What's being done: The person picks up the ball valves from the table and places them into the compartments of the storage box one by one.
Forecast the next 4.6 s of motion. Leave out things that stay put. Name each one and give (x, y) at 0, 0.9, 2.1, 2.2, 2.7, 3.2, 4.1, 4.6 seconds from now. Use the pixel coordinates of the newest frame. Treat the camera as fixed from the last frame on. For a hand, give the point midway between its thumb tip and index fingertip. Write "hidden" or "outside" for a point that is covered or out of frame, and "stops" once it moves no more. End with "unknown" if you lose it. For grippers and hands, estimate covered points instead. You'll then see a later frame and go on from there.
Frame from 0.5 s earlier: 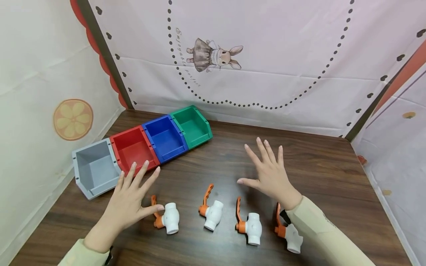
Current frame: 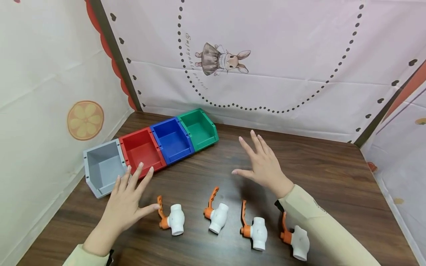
left hand: (153, 188) (118, 191) (92, 186) (90, 185) (92, 182) (83, 183) stops
right hand: (235, 155) (214, 146) (210, 135) (212, 134) (213, 130) stops

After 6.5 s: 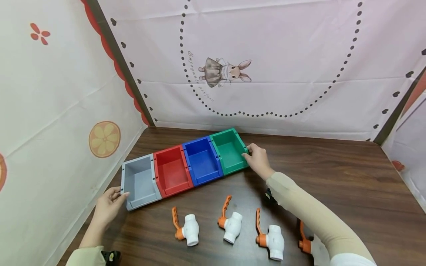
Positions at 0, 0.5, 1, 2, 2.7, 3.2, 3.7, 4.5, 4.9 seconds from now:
gray, red, blue and green storage box: (187, 166) (194, 165) (199, 166) (207, 165) stops
left hand: (122, 191) (128, 187) (135, 184) (142, 181) stops
right hand: (242, 151) (249, 154) (257, 157) (266, 161) (266, 159) (285, 155) (301, 179) (306, 236) (312, 246)

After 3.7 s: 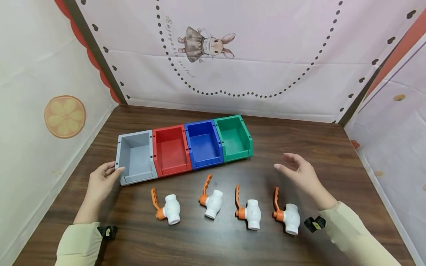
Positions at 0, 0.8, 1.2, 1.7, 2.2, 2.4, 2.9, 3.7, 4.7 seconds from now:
white ball valve with orange handle: (288, 218) (288, 218) (288, 217) (288, 217) (288, 217) (289, 217) (290, 215) (287, 198) (264, 173)
right hand: (279, 160) (281, 210) (286, 218) (289, 221) (288, 221) (289, 221) (291, 218) (288, 200) (264, 175)

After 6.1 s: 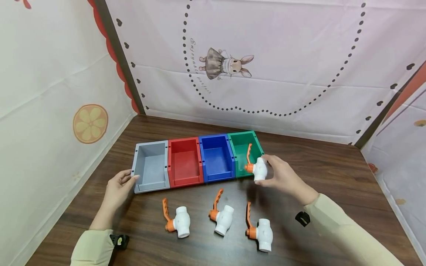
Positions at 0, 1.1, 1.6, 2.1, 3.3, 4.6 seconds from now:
white ball valve with orange handle: (257, 169) (252, 163) (252, 160) (248, 157) stops
right hand: (257, 171) (251, 163) (250, 160) (246, 158) stops

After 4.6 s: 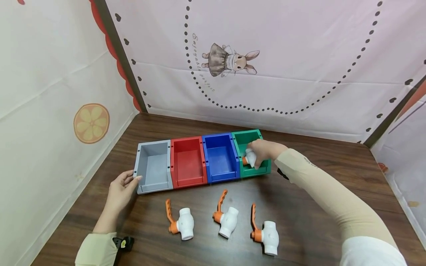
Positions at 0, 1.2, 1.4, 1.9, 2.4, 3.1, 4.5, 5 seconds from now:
right hand: (249, 160) (247, 157) (246, 155) (249, 152) (254, 160) (261, 178) (264, 231) (264, 234)

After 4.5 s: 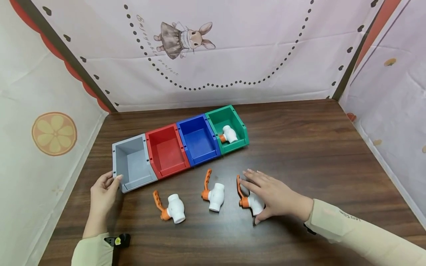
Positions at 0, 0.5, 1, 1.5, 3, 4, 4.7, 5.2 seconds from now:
white ball valve with orange handle: (253, 202) (253, 202) (253, 202) (253, 201) (254, 201) (252, 189) (250, 185) (243, 176)
right hand: (245, 202) (246, 205) (247, 204) (248, 204) (251, 203) (251, 190) (247, 187) (239, 178)

